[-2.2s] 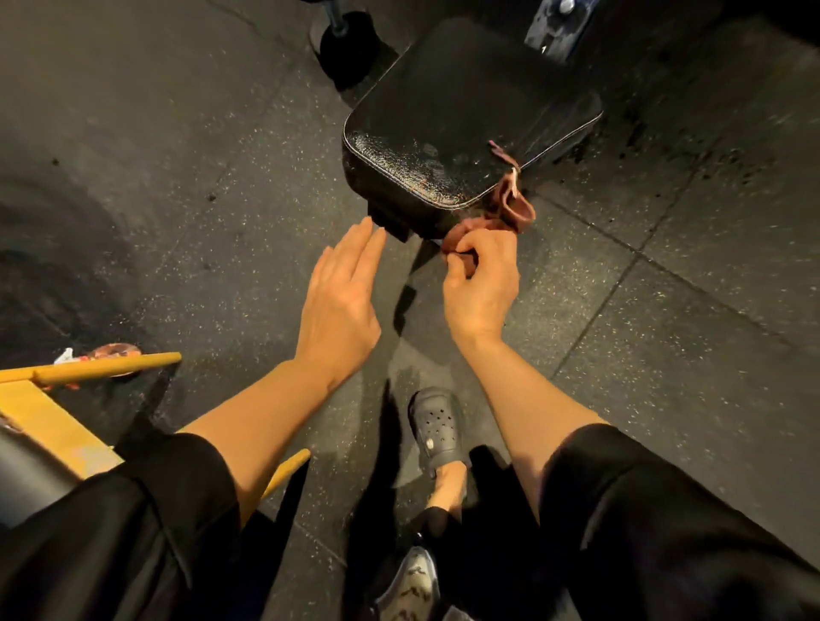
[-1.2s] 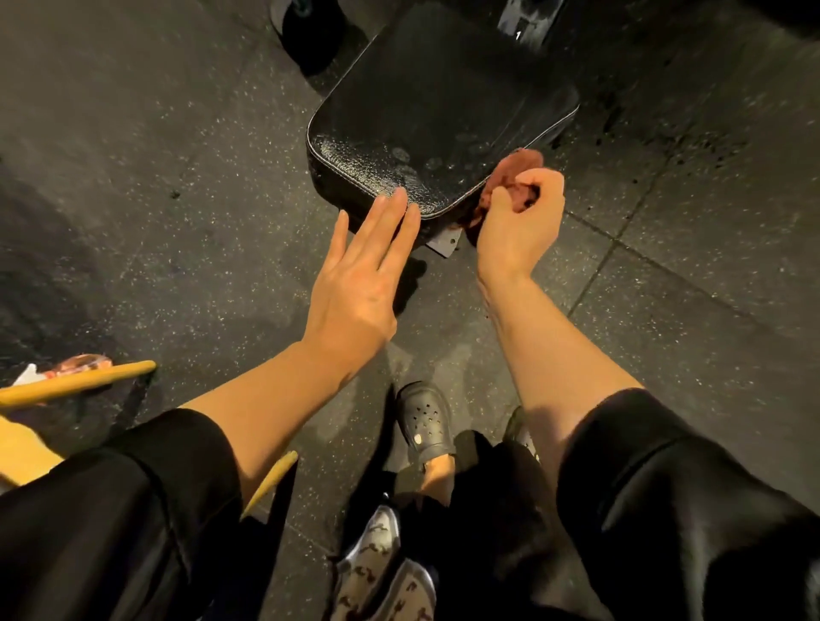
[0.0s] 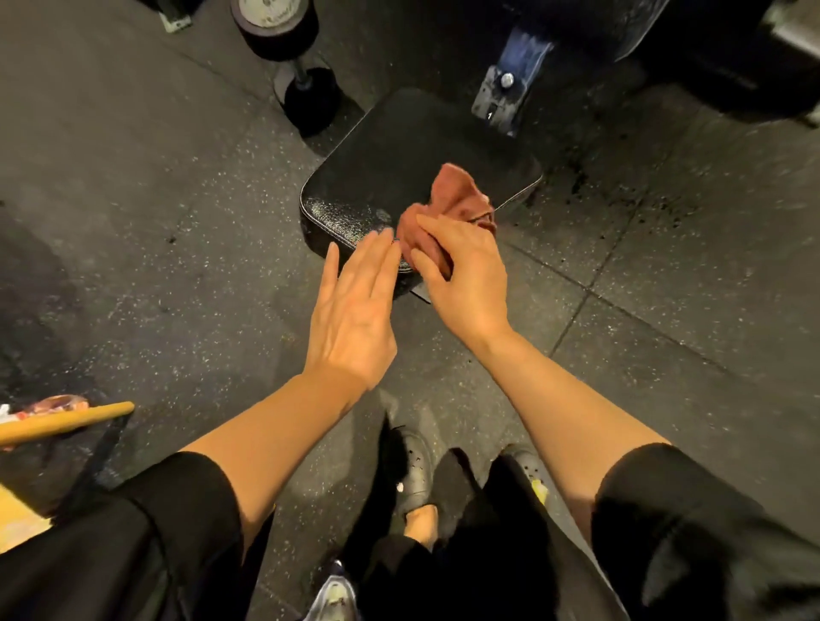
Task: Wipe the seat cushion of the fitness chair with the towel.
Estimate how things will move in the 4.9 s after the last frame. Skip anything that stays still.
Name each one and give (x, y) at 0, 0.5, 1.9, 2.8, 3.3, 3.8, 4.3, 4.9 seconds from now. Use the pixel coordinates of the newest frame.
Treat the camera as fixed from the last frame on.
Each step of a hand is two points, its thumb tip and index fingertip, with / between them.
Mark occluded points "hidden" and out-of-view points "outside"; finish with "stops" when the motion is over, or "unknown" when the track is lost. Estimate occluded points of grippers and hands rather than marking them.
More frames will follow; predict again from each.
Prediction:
reddish-brown towel: (443, 213) (476, 182) (436, 207) (499, 167) (564, 177) (531, 213) (534, 224) (475, 268)
left hand: (366, 306)/(388, 240) (440, 276)/(447, 223) (408, 296)/(399, 238) (440, 267)/(445, 230) (450, 244)/(484, 206) (459, 247)/(487, 209) (497, 233)/(489, 209) (409, 327)/(426, 263)
right hand: (414, 251)/(417, 221) (467, 206)/(450, 181) (439, 203)/(432, 168) (494, 168)/(496, 141) (567, 175)/(581, 159) (523, 229)/(546, 191) (528, 230)/(546, 199) (486, 271)/(501, 244)

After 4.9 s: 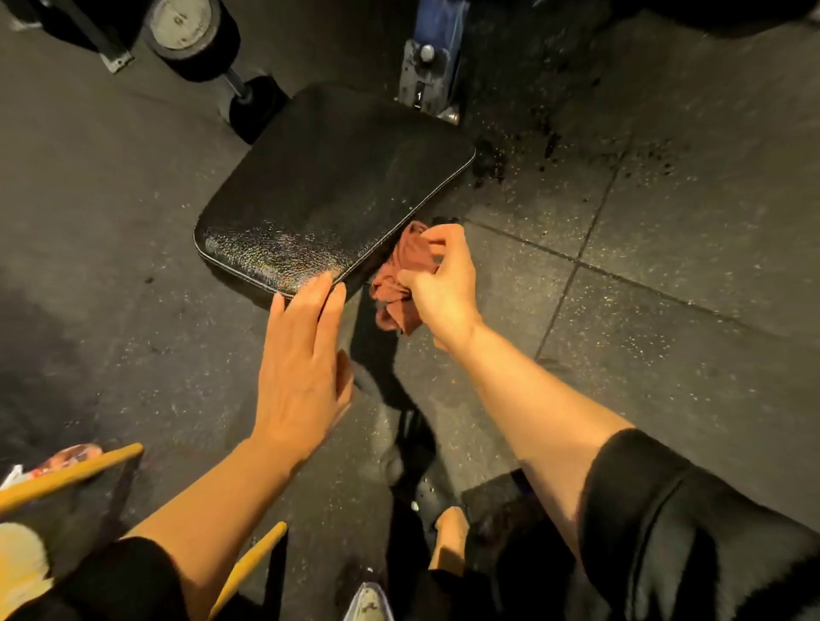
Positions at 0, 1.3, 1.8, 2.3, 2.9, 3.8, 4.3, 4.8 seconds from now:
reddish-brown towel: (402, 274) (327, 316) (343, 224) (443, 134) (408, 129) (434, 220) (398, 256) outside
left hand: (334, 353)/(333, 283) (278, 395)/(276, 310) (305, 314)/(310, 254) (365, 248)/(366, 219) (363, 263)/(368, 217) (354, 300)/(353, 241) (348, 292)/(337, 244) outside
right hand: (416, 275)/(427, 243) (332, 326)/(338, 294) (361, 255)/(326, 216) (456, 173)/(428, 145) (424, 167)/(385, 139) (427, 237)/(449, 192) (396, 279)/(396, 224) outside

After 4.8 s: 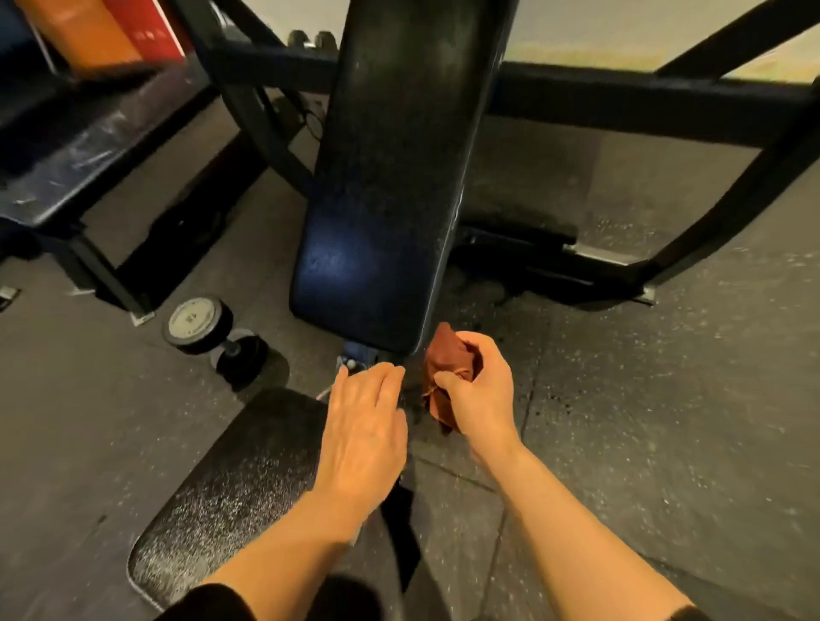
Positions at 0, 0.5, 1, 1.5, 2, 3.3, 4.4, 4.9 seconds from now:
reddish-brown towel: (446, 368) (471, 293) (452, 280) (447, 291) (438, 330) (467, 208) (461, 240) (459, 221)
left hand: (396, 420)/(398, 373) (427, 300)/(435, 265) (392, 322)/(414, 283) (406, 328)/(420, 283) (398, 323)/(419, 282) (418, 250)/(437, 207) (414, 254)/(441, 208) (411, 261)/(438, 209)
right hand: (446, 377)/(451, 341) (465, 302)/(475, 269) (450, 291)/(458, 266) (438, 306)/(449, 282) (424, 350)/(435, 321) (466, 221)/(468, 191) (462, 240)/(471, 222) (457, 222)/(461, 203)

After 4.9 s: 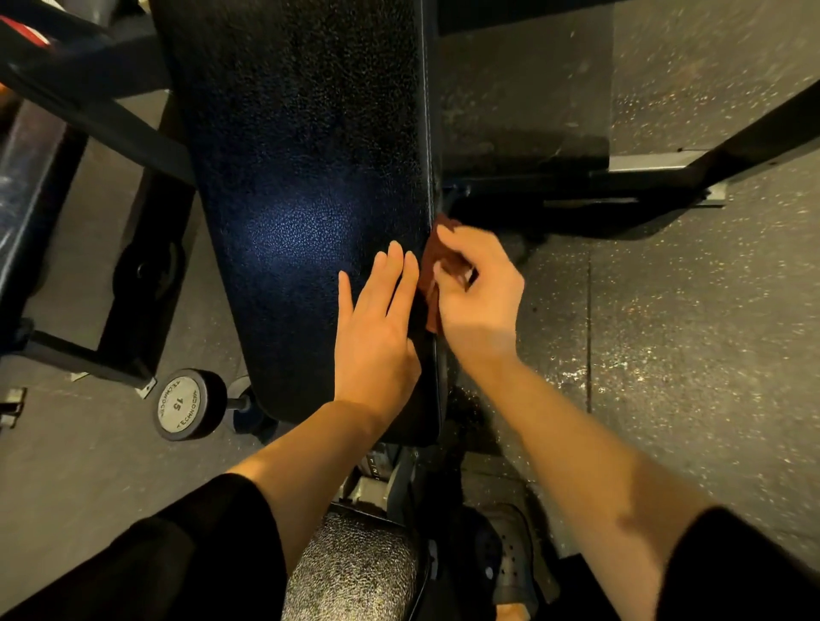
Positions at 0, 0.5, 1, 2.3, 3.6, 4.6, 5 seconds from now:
reddish-brown towel: (443, 265) (459, 227) (441, 228) (450, 165) (453, 290) (435, 180) (451, 31)
left hand: (390, 340)/(404, 252) (389, 334)/(406, 251) (390, 341)/(407, 253) (399, 341)/(409, 251) (410, 336)/(409, 254) (376, 243)/(382, 166) (384, 13)/outside
right hand: (442, 270)/(439, 233) (462, 224)/(467, 189) (440, 231)/(452, 183) (458, 200)/(441, 150) (449, 324)/(448, 278) (437, 192)/(443, 122) (452, 48)/outside

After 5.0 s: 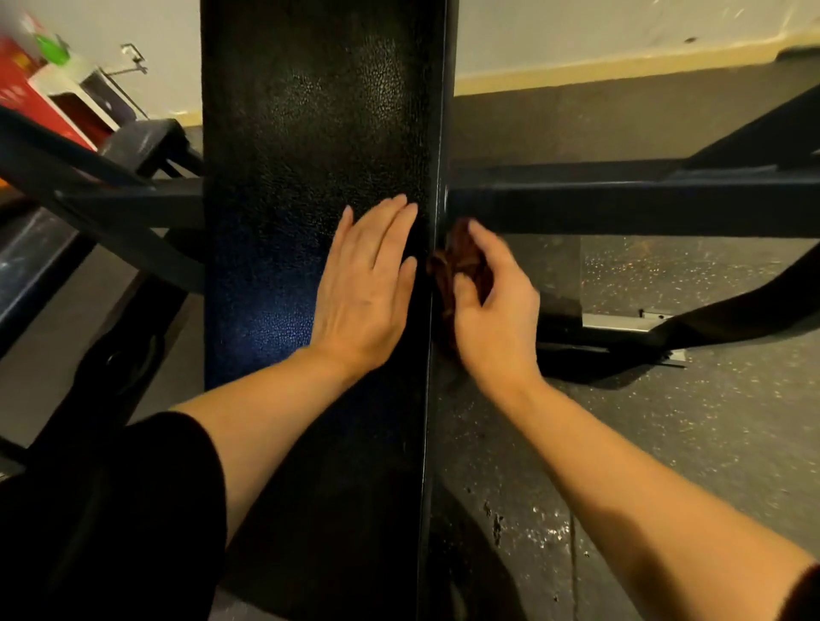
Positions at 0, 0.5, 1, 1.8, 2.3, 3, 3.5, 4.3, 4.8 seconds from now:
reddish-brown towel: (459, 266) (457, 199) (457, 220) (459, 194) (459, 201) (464, 218) (455, 191) (466, 212) (465, 164)
left hand: (406, 252)/(403, 203) (412, 204)/(406, 145) (411, 206)/(402, 146) (416, 206)/(403, 148) stops
right hand: (459, 279)/(469, 223) (460, 210)/(454, 161) (453, 250)/(445, 197) (446, 215)/(454, 156) (455, 211)/(450, 171) (458, 220)/(474, 173) (453, 205)/(461, 152) (465, 224)/(468, 176) (452, 192)/(450, 142)

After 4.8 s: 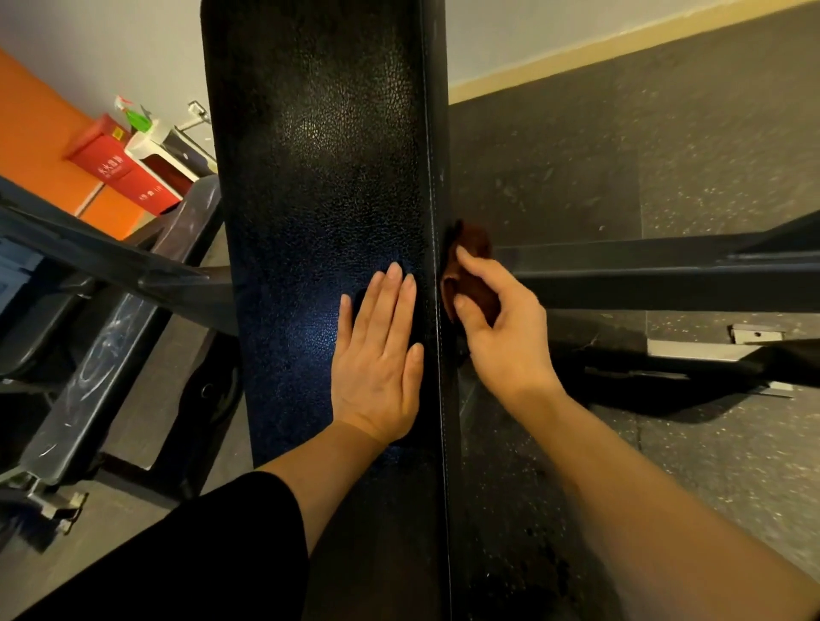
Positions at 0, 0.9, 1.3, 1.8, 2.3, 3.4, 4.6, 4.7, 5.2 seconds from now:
reddish-brown towel: (468, 274) (444, 137) outside outside outside outside outside (458, 44) (471, 111)
left hand: (418, 333)/(401, 275) (363, 57)/(358, 7) (372, 26)/outside (372, 29)/outside (383, 27)/outside (384, 34)/outside stops
right hand: (457, 304)/(449, 253) (436, 183)/(433, 112) outside outside outside outside (443, 15)/outside (450, 80)/outside (468, 120)/(445, 49)

